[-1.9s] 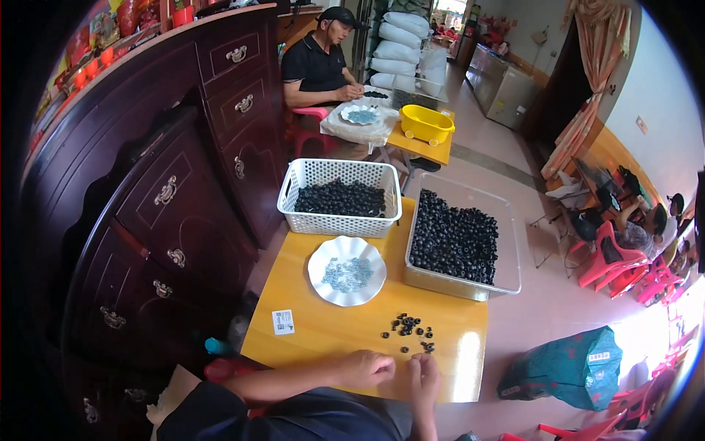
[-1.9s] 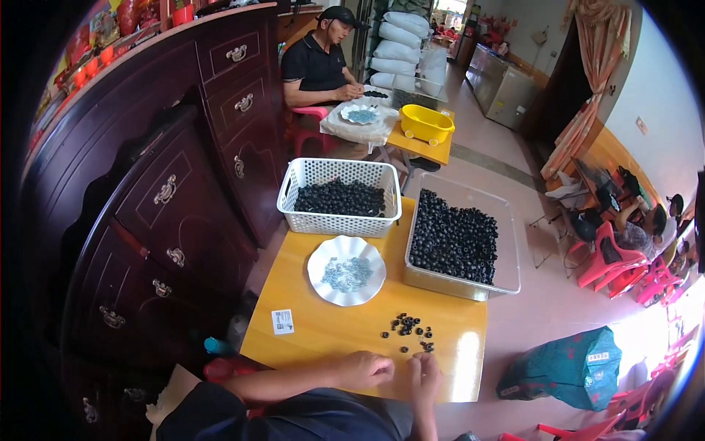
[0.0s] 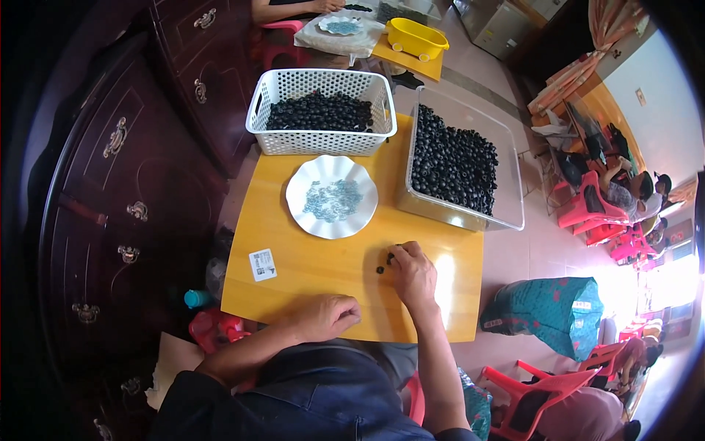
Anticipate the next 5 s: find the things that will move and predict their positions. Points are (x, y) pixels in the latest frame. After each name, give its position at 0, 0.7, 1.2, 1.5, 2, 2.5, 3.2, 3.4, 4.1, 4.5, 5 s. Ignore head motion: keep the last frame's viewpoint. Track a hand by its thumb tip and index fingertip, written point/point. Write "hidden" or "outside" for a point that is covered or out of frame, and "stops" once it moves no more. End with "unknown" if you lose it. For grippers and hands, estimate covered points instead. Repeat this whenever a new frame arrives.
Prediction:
small black plastic wheel: hidden (393, 268) (382, 291) (380, 292) (372, 303) (379, 313) (382, 308) stops
tiny black plastic peg: hidden (381, 257) (381, 257) (381, 257) (381, 257) (381, 257) (376, 258) (376, 259) (390, 302) (390, 308) hidden
left hand: (359, 319)/(354, 316) (361, 298)/(358, 296) (380, 293)/(376, 288) (373, 293)/(371, 289) (368, 304)/(363, 298) (378, 297)/(373, 292) (373, 261)/(370, 257) (372, 260)/(369, 256) (380, 302)/(388, 298) (381, 308)/(389, 304) (379, 309)/(384, 304)
right hand: (396, 261)/(394, 252) (396, 275)/(394, 266) (377, 298)/(382, 288) (373, 299)/(377, 288) (370, 306)/(373, 298) (379, 317)/(378, 309) (389, 313)/(383, 305) stops

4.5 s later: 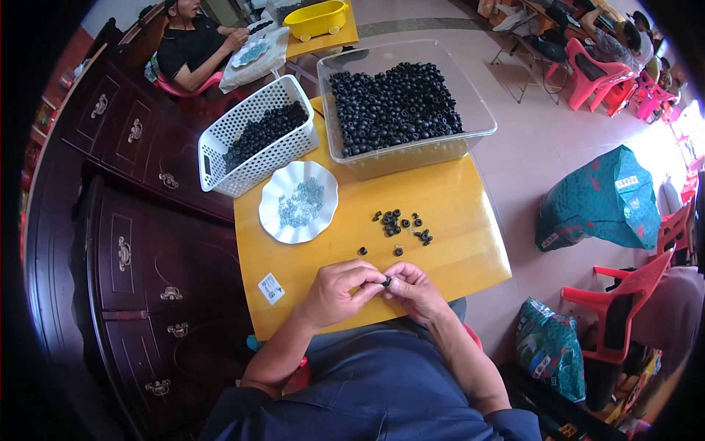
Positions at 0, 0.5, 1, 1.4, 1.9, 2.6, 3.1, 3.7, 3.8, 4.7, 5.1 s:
small black plastic wheel: (387, 281) (385, 283) (383, 285) (380, 289) (380, 295) (380, 296) (382, 295) (350, 260) (343, 251) hidden hidden
left hand: (378, 285)/(380, 278) (377, 287)/(376, 280) (378, 290)/(376, 282) (378, 300)/(385, 283) (380, 302)/(382, 292) (381, 302)/(381, 293) (380, 302)/(381, 291) (369, 284)/(370, 271) (343, 261)/(346, 247) (369, 259)/(371, 249) (392, 277)/(394, 266)
right hand: (393, 282)/(386, 275) (393, 284)/(383, 277) (391, 283)/(386, 276) (385, 288)/(387, 278) (386, 293)/(390, 286) (385, 294)/(390, 285) (385, 295)/(389, 284) (385, 286)/(390, 279) (397, 272)/(403, 266) (402, 256)/(410, 255) (400, 268)/(395, 275)

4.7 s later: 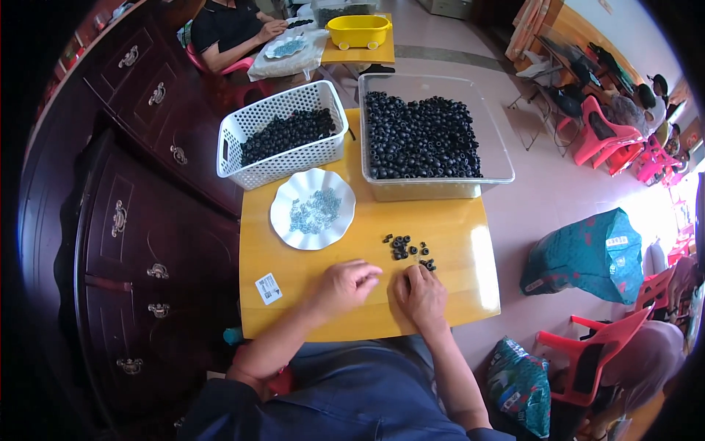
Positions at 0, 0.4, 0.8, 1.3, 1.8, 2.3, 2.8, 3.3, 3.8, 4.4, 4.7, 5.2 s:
small black plastic wheel: hidden hidden hidden (404, 298) (403, 302) (401, 299) (404, 295) (400, 295) (397, 291) (402, 293) (400, 295) (392, 292)
left hand: (373, 276)/(376, 268) (394, 297)/(399, 287) (393, 301)/(393, 296) (393, 298)/(391, 295) (399, 305)/(395, 301) (395, 303)/(398, 296) (390, 281)/(394, 268) (382, 246)/(384, 238) (381, 245)/(378, 244) (378, 270)/(380, 263) (385, 291)/(384, 283) (377, 294)/(381, 286)
right hand: (401, 278)/(410, 279) (401, 290)/(394, 295) (404, 295)/(394, 298) (409, 302)/(407, 292) (407, 306)/(408, 296) (406, 300)/(403, 292) (409, 300)/(407, 289) (402, 299)/(400, 289) (400, 298)/(398, 289) (405, 296)/(403, 287) (403, 296)/(402, 287) (397, 295)/(395, 287)

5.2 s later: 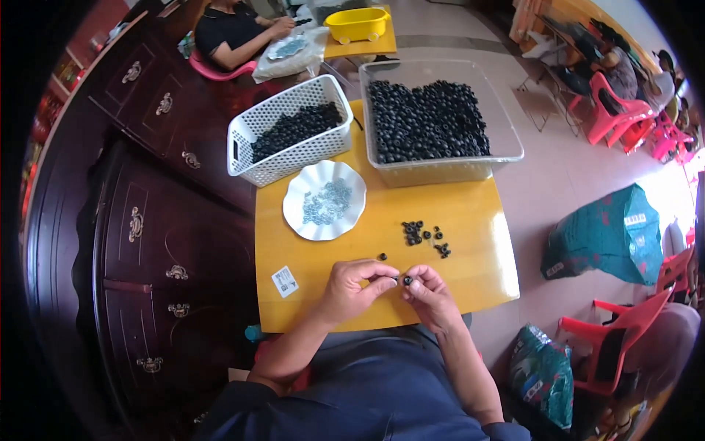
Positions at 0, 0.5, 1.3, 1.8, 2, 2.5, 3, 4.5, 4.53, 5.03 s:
small black plastic wheel: (408, 280) (405, 285) (405, 288) (407, 308) (404, 306) (403, 306) (404, 307) (307, 148) (305, 143) hidden
left hand: (393, 283)/(396, 275) (400, 290)/(399, 280) (402, 293)/(400, 285) (404, 320)/(414, 301) (405, 318)/(408, 304) (404, 316)/(409, 302) (405, 317)/(407, 305) (314, 155)/(311, 144) (310, 148)/(308, 138) (357, 205)/(357, 198)
right hand: (414, 283)/(411, 276) (409, 289)/(408, 279) (408, 290)/(406, 282) (410, 309)/(415, 291) (408, 307)/(413, 292) (410, 307)/(413, 293) (409, 309)/(411, 294) (405, 284)/(405, 282) stops

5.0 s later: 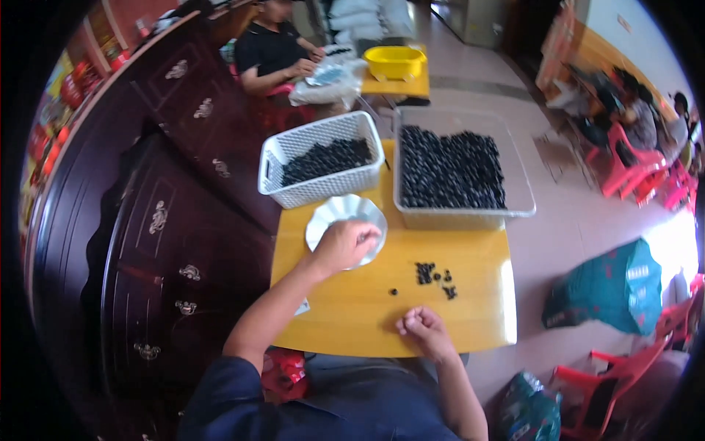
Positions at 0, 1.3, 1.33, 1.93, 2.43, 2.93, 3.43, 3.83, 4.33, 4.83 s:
small black plastic wheel: (393, 291) (436, 322) (439, 323) (448, 333) (451, 331) (448, 330) (448, 333) stops
left hand: (375, 240)/(376, 233) (426, 316)/(435, 308) (426, 314)/(433, 305) (432, 290)/(433, 279) (425, 292)/(421, 290) (439, 330)/(439, 325) (444, 331)/(443, 328) (443, 334)/(441, 331) (443, 335)/(441, 332) (443, 338)/(447, 332)
right hand: (408, 320)/(408, 318) (440, 323)/(434, 318) (442, 324)/(437, 320) (449, 334)/(441, 328) (451, 333)/(449, 327) (450, 334)/(445, 324) (446, 335)/(443, 328) stops

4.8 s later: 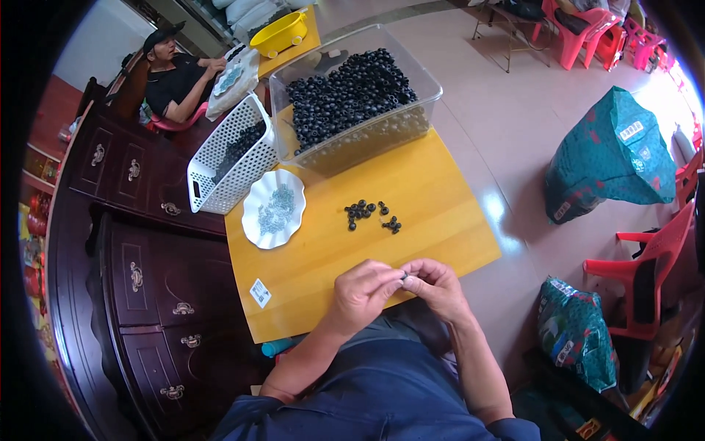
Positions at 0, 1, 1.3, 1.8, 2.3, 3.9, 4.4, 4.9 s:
left hand: (399, 281)/(400, 272) (357, 221)/(349, 220) (352, 227)/(351, 226) (384, 272)/(385, 268) (395, 280)/(394, 275) (397, 285)/(396, 278) (398, 288)/(397, 281) unknown

